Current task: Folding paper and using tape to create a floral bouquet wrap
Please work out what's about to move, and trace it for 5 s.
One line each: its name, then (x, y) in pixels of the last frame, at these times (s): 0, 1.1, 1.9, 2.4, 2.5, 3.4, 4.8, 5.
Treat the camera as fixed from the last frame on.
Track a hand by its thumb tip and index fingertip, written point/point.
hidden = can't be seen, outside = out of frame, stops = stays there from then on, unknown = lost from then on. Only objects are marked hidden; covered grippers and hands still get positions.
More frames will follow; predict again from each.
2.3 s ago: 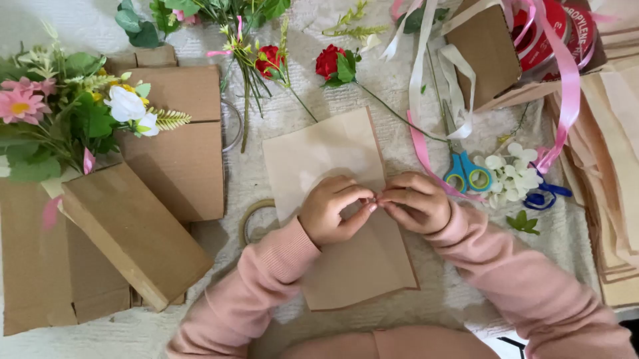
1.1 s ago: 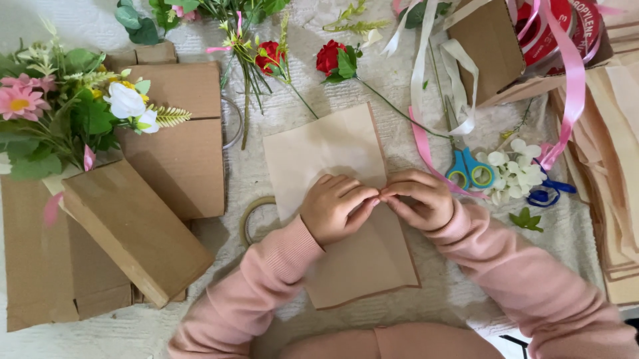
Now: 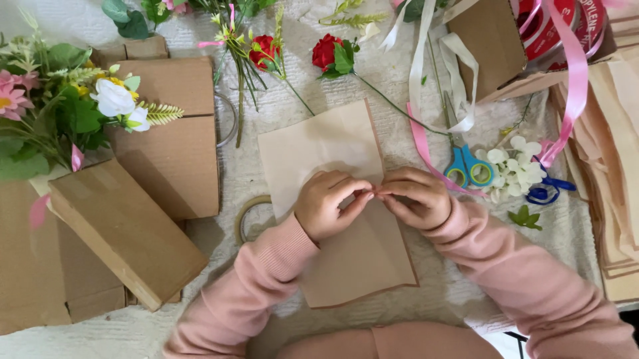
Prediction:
beige wrapping paper sheet: (337, 203) (337, 203) (347, 189) (388, 146) (387, 146) (398, 152) (382, 145) (381, 147)
small piece of tape: (374, 191) hidden hidden hidden hidden hidden (369, 204) (372, 199)
left hand: (368, 191)/(372, 186) (360, 195)/(361, 168) (349, 182)/(344, 154) (328, 171)/(313, 131) (331, 170)/(315, 133) (357, 197)/(348, 158) (332, 164)/(319, 166) (345, 178)/(330, 155)
right hand: (380, 194)/(378, 191) (402, 179)/(402, 176) (385, 165)/(423, 139) (429, 134)/(472, 120) (427, 135)/(473, 118) (383, 197)/(382, 181) (374, 204)/(373, 198) (375, 219)/(375, 208)

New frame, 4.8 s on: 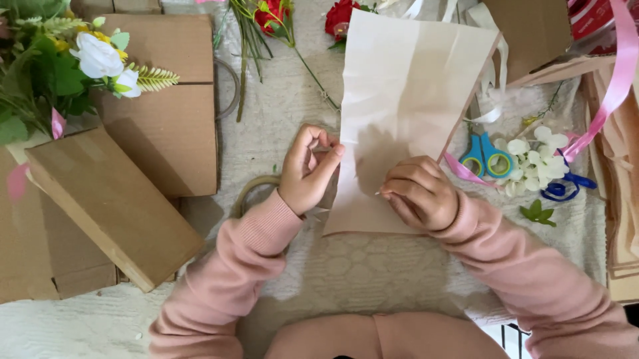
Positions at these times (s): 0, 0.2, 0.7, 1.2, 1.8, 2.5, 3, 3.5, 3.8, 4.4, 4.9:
beige wrapping paper sheet: (399, 130) (398, 133) (415, 137) (416, 157) (461, 114) (308, 116) (298, 125) (298, 128) (303, 128) (317, 141) (298, 141)
small piece of tape: (379, 193) (383, 188) (394, 174) (447, 177) (426, 184) (404, 192) (393, 188) (381, 183) (402, 165) (440, 132) (413, 154)
left hand: (341, 148)/(328, 149) (355, 163)/(340, 138) (356, 172)/(372, 146) (347, 177)/(376, 173) (373, 203)/(378, 220) (377, 184)/(384, 183) (372, 180)/(370, 183) (374, 181)/(371, 185) (379, 194)/(367, 197) (379, 213)/(380, 199) (364, 195)/(373, 156)
right hand: (385, 193)/(384, 187) (385, 210)/(386, 198) (411, 172)/(397, 169) (455, 183)/(437, 167) (425, 175)/(422, 167) (398, 173)/(394, 173) (414, 180)/(414, 163) (386, 182)/(388, 181) (436, 129)/(432, 134) (432, 130)/(427, 124) (412, 146)/(416, 140)

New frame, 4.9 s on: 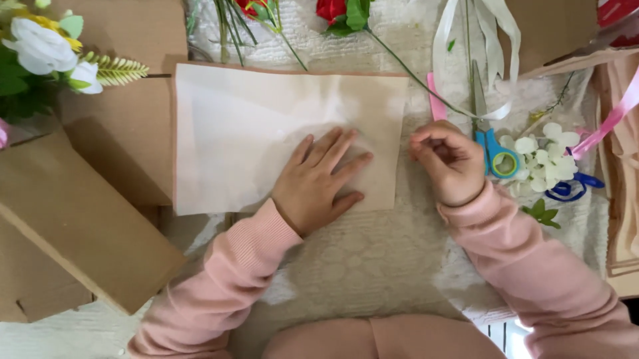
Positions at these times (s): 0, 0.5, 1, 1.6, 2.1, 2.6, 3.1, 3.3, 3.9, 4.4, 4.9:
beige wrapping paper sheet: (288, 140) (286, 142) (333, 169) (337, 175) (334, 181) (341, 186) stops
left hand: (360, 198)/(370, 155) (360, 197)/(368, 155) (356, 254)/(392, 234) (359, 207)/(356, 145) (361, 228)/(368, 139) (363, 233)/(381, 142) (359, 219)/(354, 139) (360, 223)/(354, 139) (359, 222)/(353, 139) (358, 223)/(353, 139) (355, 231)/(353, 138)
right hand: (412, 143)/(416, 137) (381, 187)/(382, 186) (430, 154)/(422, 153) (378, 186)/(373, 172) (368, 197)/(357, 174) (359, 193)/(353, 184) (384, 194)/(382, 183) (377, 183)/(387, 183) (371, 201)/(371, 195) (372, 195)/(370, 188) (367, 198)/(348, 175)

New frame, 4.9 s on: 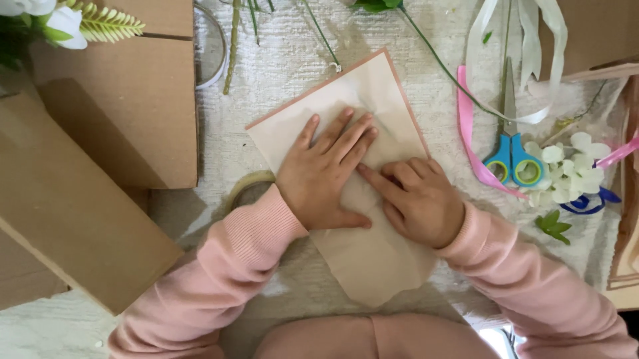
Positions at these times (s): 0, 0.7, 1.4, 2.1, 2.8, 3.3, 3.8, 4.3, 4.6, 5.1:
left hand: (366, 229)/(373, 130) (374, 239)/(376, 139) (375, 239)/(380, 139) (372, 242)/(382, 139) stops
right hand: (380, 196)/(363, 169) (382, 196)/(377, 172) (382, 196)/(377, 173) (378, 206)/(371, 194) (373, 210)/(365, 196) (371, 210)/(362, 192) (373, 210)/(368, 194) (387, 210)/(383, 204) (384, 222)/(382, 208) (377, 217)/(384, 204)

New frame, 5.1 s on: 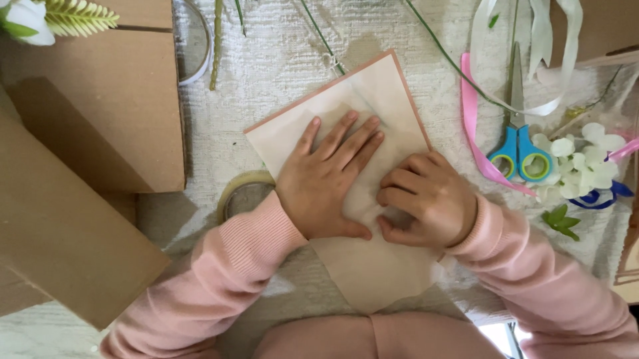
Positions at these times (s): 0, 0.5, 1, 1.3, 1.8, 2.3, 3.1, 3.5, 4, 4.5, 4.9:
beige wrapping paper sheet: (358, 182) (360, 183) (359, 182) (358, 182) (359, 181) (362, 186) (367, 187) (375, 199) (382, 206) (372, 208) (370, 207)
left hand: (366, 240)/(381, 135) (368, 241)/(381, 135) (366, 241)/(382, 135) (368, 240)/(380, 135) (366, 240)/(382, 136) (369, 238)/(382, 134) (367, 238)/(380, 147) (353, 254)/(387, 155) (357, 253)/(389, 159) (354, 252)/(383, 159) (355, 251)/(387, 156)
right hand: (375, 216)/(382, 202) (380, 217)/(385, 200) (382, 207)/(387, 200) (382, 216)/(392, 203) (382, 210)/(396, 204) (388, 202)/(396, 198) (370, 210)/(380, 204) (371, 253)/(380, 239) (377, 257)/(375, 242) (364, 252)/(375, 239) (364, 227)/(376, 218)

